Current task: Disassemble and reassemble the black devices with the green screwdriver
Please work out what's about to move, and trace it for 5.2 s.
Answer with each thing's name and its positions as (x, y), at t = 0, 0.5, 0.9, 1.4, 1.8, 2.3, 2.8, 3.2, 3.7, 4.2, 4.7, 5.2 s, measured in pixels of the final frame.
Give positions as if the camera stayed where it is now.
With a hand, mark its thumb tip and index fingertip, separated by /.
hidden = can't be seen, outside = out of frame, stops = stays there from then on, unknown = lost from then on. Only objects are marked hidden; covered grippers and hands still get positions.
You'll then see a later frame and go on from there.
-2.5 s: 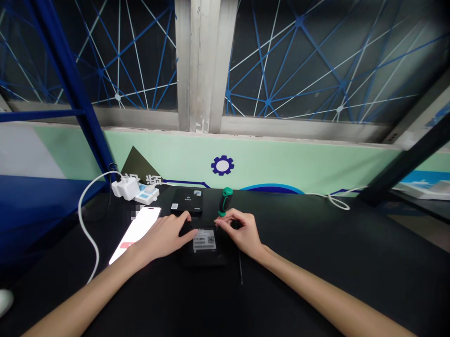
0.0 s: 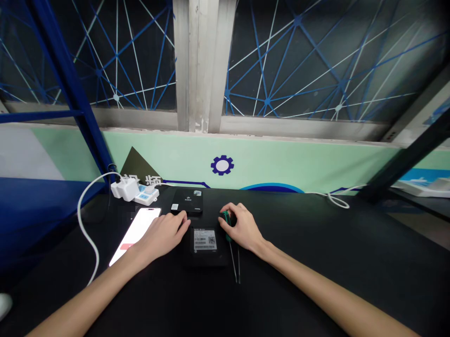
green and black screwdriver: (229, 238) (236, 251) (240, 259) stops
green and black screwdriver: (238, 249) (244, 250) (247, 261) stops
black set-top box: (205, 244) (205, 244) (205, 244) (205, 244) (205, 242) (204, 230) (205, 228) (202, 234) (201, 237) (197, 242) stops
left hand: (189, 219)/(184, 226) (187, 220)/(183, 229) (185, 220)/(181, 230) (180, 219)/(179, 228) (178, 217)/(177, 226) (176, 215)/(177, 221) (177, 212)/(178, 221) (180, 215)/(181, 225) (191, 220)/(190, 217) (191, 222)/(175, 227) (189, 225)/(167, 235) (194, 229)/(193, 218)
right hand: (221, 218)/(222, 214) (229, 227)/(227, 226) (231, 232)/(232, 231) (213, 253)/(211, 217) (213, 265)/(213, 221) (210, 246)/(214, 213) (215, 240)/(214, 220) (216, 252)/(212, 242) (214, 264)/(211, 253) (214, 259)/(211, 246) (212, 267)/(210, 244) (214, 272)/(209, 245)

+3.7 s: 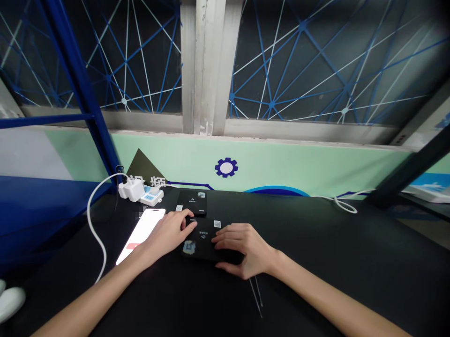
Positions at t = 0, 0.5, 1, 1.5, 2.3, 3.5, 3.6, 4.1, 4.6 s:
black set-top box: (205, 239) (201, 243) (201, 243) (203, 244) (206, 243) (221, 239) (221, 238) (222, 227) (225, 214)
left hand: (195, 222)/(194, 219) (195, 224)/(179, 228) (193, 227)/(172, 236) (198, 230)/(198, 220) (200, 227)/(179, 232) (194, 220)/(202, 211) (192, 222)/(202, 210) (192, 222)/(201, 212) (191, 226)/(204, 213)
right hand: (218, 266)/(215, 255) (219, 260)/(215, 248) (217, 269)/(215, 246) (218, 274)/(214, 247) (229, 220)/(229, 221) (231, 230)/(233, 224) (219, 251)/(221, 230) (219, 244)/(213, 229) (224, 227)/(221, 217)

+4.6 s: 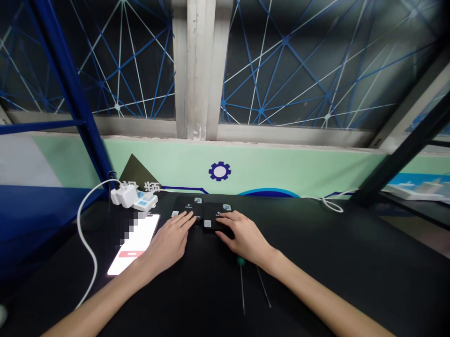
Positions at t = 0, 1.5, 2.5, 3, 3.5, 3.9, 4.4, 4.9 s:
black set-top box: (188, 209) (188, 230) (198, 244) (201, 248) (204, 244) (206, 238) (208, 233) (207, 250)
left hand: (185, 231)/(198, 218) (191, 226)/(195, 228) (199, 233)/(193, 222) (201, 247)/(197, 227) (200, 241)/(199, 220) (191, 212)/(192, 214) (196, 233)/(200, 225) (193, 280)/(207, 230)
right hand: (219, 231)/(215, 220) (229, 222)/(227, 222) (236, 235)/(247, 236) (234, 228)/(248, 232) (220, 234)/(217, 215) (220, 231)/(217, 215) (226, 238)/(218, 229) (236, 219)/(249, 226)

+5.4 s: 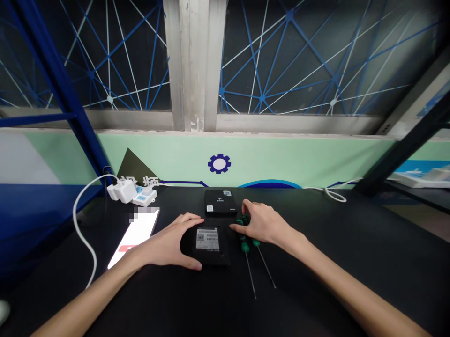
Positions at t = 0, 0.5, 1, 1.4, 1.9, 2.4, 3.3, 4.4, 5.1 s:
green and black screwdriver: (245, 248) (239, 241) (236, 242) (234, 242) (234, 241) (234, 203) (224, 204) (225, 207) (228, 205)
green and black screwdriver: (256, 242) (249, 238) (249, 249) stops
left hand: (201, 268)/(207, 221) (201, 267)/(207, 221) (200, 266)/(205, 220) (201, 263)/(202, 219) (197, 229)/(202, 220) stops
right hand: (232, 225)/(245, 216) (234, 220)/(243, 214) (234, 227)/(236, 215) (236, 246)/(229, 213) (234, 246)/(229, 217) (233, 205)/(244, 182) (220, 214)/(220, 207) (217, 217)/(225, 223) (220, 214)/(220, 221)

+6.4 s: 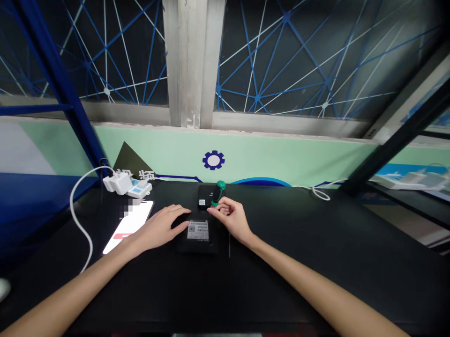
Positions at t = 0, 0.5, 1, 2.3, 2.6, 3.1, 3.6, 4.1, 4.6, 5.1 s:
green and black screwdriver: (217, 199) (217, 197) (217, 198) (226, 192) (227, 197) (226, 209) (219, 215) (224, 210) (226, 209) (231, 210)
black set-top box: (199, 233) (199, 233) (199, 233) (199, 233) (199, 233) (199, 233) (199, 235) (197, 237) (196, 242) (194, 236)
right hand: (208, 210)/(216, 212) (211, 207)/(211, 212) (210, 208)/(215, 212) (220, 199)/(217, 203) (217, 200)/(215, 204) (222, 199)/(213, 209) (209, 211)/(209, 216) (218, 202)/(217, 210) (221, 201)/(220, 209) (226, 199)/(225, 210)

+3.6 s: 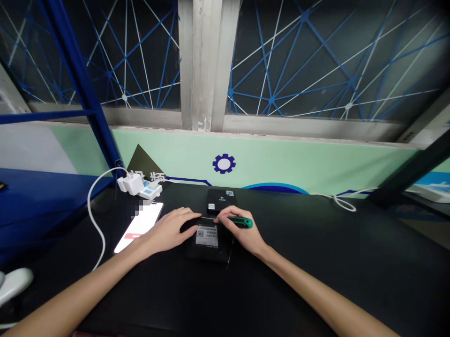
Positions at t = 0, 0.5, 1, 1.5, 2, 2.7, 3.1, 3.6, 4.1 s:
green and black screwdriver: (229, 220) (234, 215) (237, 215) (242, 216) (243, 216) (223, 204) stops
left hand: (198, 225)/(204, 216) (197, 224)/(197, 217) (195, 231)/(199, 220) (192, 229)/(195, 218) stops
right hand: (219, 216)/(219, 221) (228, 207)/(227, 216) (232, 205)/(230, 214) (237, 204)/(236, 216) (234, 201)/(237, 216) (214, 215)/(224, 214) (216, 212)/(217, 216) (215, 214)/(226, 217) (216, 211)/(216, 215)

